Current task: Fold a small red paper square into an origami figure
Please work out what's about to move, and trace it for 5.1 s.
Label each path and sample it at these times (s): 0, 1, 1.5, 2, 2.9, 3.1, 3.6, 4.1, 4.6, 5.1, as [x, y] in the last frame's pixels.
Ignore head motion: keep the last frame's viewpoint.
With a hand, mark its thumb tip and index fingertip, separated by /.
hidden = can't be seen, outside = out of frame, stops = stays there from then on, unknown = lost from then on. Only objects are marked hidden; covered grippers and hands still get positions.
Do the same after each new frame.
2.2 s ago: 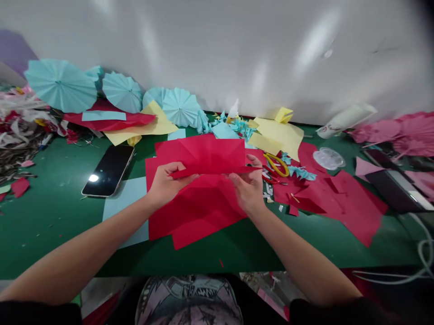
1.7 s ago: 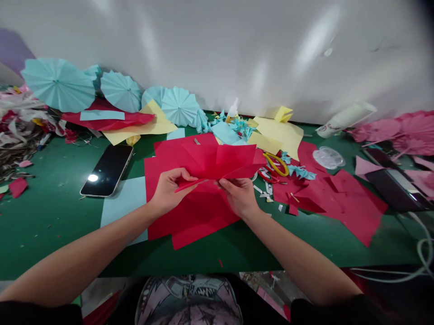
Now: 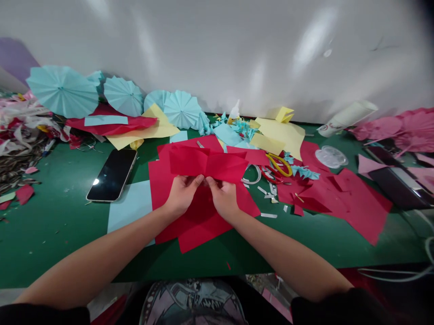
small red origami paper square: [207, 165] [207, 165] [205, 167] [206, 168] [208, 166] [208, 165] [206, 167] [200, 171] [193, 167] [194, 169]
left hand: [207, 174]/[208, 177] [206, 175]/[202, 189] [206, 180]/[201, 186] [201, 182]/[200, 190] [203, 180]/[202, 187] [204, 179]/[202, 187] [204, 184]/[203, 187] [208, 181]/[204, 171] [195, 167]/[195, 165] [195, 168]/[196, 165]
right hand: [206, 175]/[203, 178] [206, 177]/[202, 180] [206, 180]/[202, 183] [208, 180]/[200, 177] [208, 180]/[204, 183] [206, 179]/[204, 186] [207, 182]/[203, 184] [207, 190]/[199, 179] [201, 184]/[201, 188] [201, 186]/[204, 190]

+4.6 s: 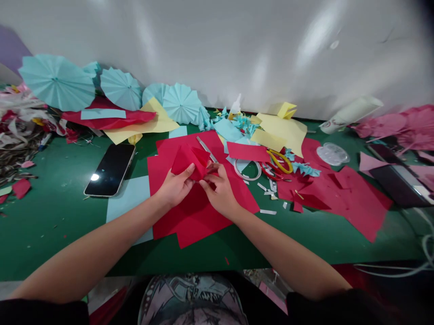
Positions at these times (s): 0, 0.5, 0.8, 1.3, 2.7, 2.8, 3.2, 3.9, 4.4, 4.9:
small red origami paper square: [193, 162] [194, 164] [194, 163] [199, 170] [202, 180] [203, 179] [203, 180] [203, 181] [205, 181] [199, 172]
left hand: [194, 162]/[194, 160] [194, 164]/[195, 160] [195, 162]/[194, 160] [203, 168]/[200, 164] [210, 188]/[213, 179] [210, 186]/[212, 178] [210, 185]/[208, 185] [209, 188]/[210, 187] [210, 189]/[213, 184] [202, 168]/[199, 167]
right hand: [200, 180]/[200, 184] [200, 182]/[203, 186] [202, 180]/[208, 178] [216, 170]/[218, 176] [215, 174]/[218, 166] [216, 173]/[217, 165] [219, 175]/[218, 172] [213, 180]/[214, 181] [218, 173]/[218, 176] [211, 175]/[213, 174]

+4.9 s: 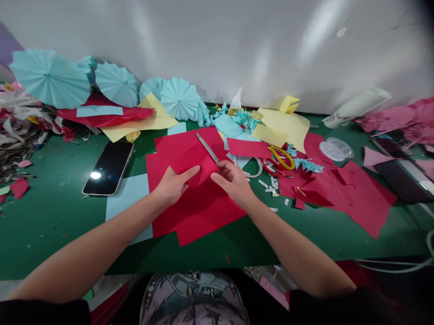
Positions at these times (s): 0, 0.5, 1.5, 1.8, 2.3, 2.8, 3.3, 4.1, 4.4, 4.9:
small red origami paper square: [198, 170] [199, 172] [201, 166] [199, 168] [200, 169] [207, 166] [207, 168] [205, 173] [202, 174] [208, 172]
left hand: [201, 166]/[198, 165] [200, 164]/[195, 171] [199, 164]/[194, 167] [207, 178]/[201, 187] [204, 171]/[201, 185] [200, 169]/[193, 174] [199, 168]/[179, 181] [200, 180]/[193, 180] [205, 176]/[202, 175] [197, 167]/[191, 159]
right hand: [211, 173]/[212, 171] [203, 180]/[204, 189] [201, 183]/[204, 192] [200, 189]/[200, 198] [194, 191]/[198, 202] [202, 183]/[201, 194] [198, 185]/[201, 196] [199, 189]/[204, 200] [198, 191]/[201, 198] [201, 182]/[203, 192]

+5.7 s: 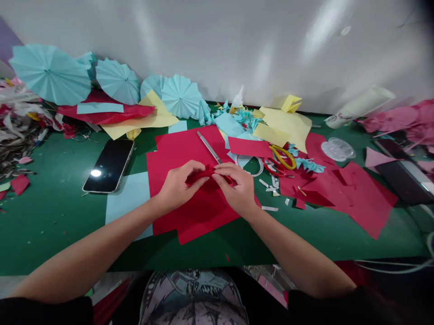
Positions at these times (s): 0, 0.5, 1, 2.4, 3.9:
small red origami paper square: [209, 175] [209, 177] [209, 178] [215, 178] [210, 164]
left hand: [205, 177]/[205, 171] [207, 179]/[207, 174] [210, 179]/[210, 176] [213, 182]/[211, 175] [205, 169]/[196, 174]
right hand: [215, 174]/[210, 176] [215, 176]/[211, 176] [214, 175]/[212, 174] [227, 161]/[225, 165] [202, 180]/[205, 184]

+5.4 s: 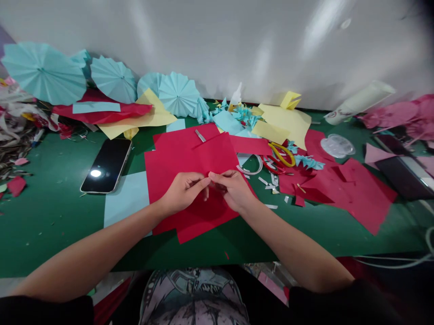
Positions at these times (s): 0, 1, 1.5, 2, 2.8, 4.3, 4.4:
small red origami paper square: [214, 159] [212, 165] [206, 174] [204, 174] [203, 163] [204, 172] [204, 171]
left hand: [212, 179]/[208, 197] [210, 178]/[201, 187] [207, 173]/[199, 171] [190, 155]/[187, 158] [194, 155]/[192, 168] [199, 181]/[205, 167] [200, 180]/[205, 168]
right hand: [209, 173]/[220, 182] [205, 179]/[212, 183] [199, 191]/[205, 195] [197, 195]/[208, 196] [217, 163]/[218, 181] [213, 172]/[209, 168] [213, 171]/[210, 167]

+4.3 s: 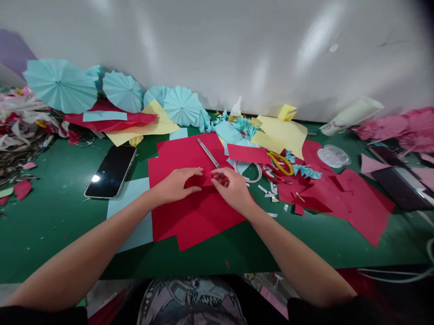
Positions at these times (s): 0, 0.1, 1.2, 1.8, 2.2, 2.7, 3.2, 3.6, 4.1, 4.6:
small red origami paper square: [205, 179] [205, 179] [205, 185] [207, 190] [211, 192] [210, 192] stops
left hand: [200, 188]/[206, 175] [201, 187]/[205, 175] [195, 202]/[200, 191] [191, 218]/[202, 212] [192, 221]/[209, 210] [196, 223]/[207, 211] [195, 224]/[206, 213] [194, 223]/[205, 213] [195, 219]/[209, 205] [192, 220]/[209, 215]
right hand: [214, 180]/[210, 175] [214, 178]/[211, 174] [210, 186]/[206, 179] [214, 198]/[208, 192] [213, 202]/[206, 187] [211, 199]/[204, 185] [208, 197]/[202, 180] [205, 193]/[201, 181] stops

